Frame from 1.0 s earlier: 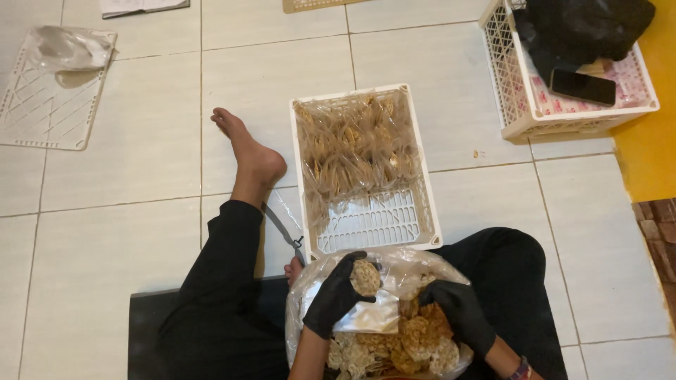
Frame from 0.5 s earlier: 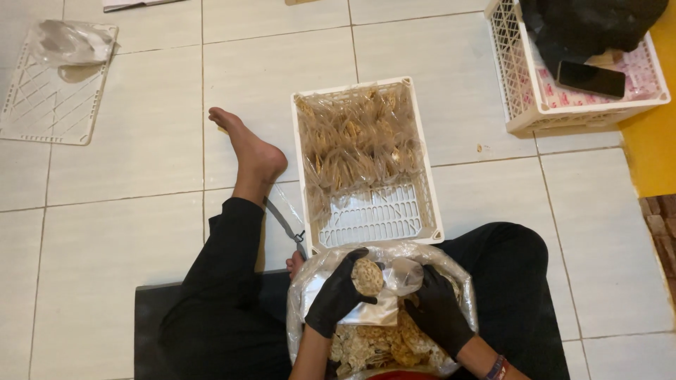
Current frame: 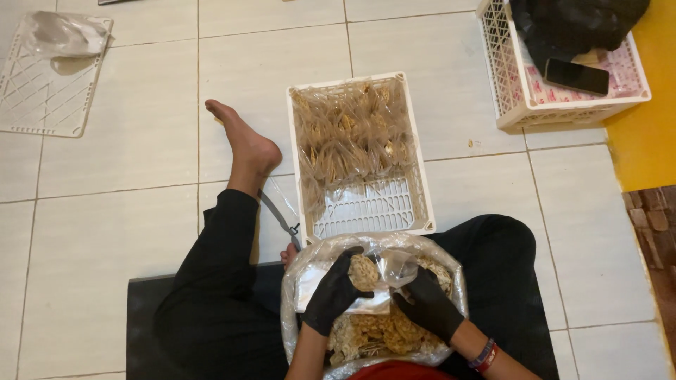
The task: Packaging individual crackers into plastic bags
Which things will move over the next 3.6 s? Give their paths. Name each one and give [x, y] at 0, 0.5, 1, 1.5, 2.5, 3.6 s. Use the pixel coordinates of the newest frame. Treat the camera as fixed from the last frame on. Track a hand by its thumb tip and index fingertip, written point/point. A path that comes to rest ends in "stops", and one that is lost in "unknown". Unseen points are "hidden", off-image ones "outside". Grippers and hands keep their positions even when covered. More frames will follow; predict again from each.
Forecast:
stack of round crackers: [363, 272] [363, 276] [358, 272] [356, 269] [362, 262] [362, 291]
round golden cracker: [397, 268] [399, 265] [399, 266] [400, 281] [436, 276] [427, 277]
left hand: [205, 104]/[216, 117] [197, 111]/[214, 120] [205, 106]/[211, 118] [202, 110]/[212, 119] [206, 152]/[212, 130] [239, 169]/[212, 175]
right hand: [395, 292]/[400, 290] [405, 292]/[391, 279] [408, 286]/[397, 280] [411, 289]/[408, 274] [433, 279]/[434, 253] [427, 283]/[434, 260]

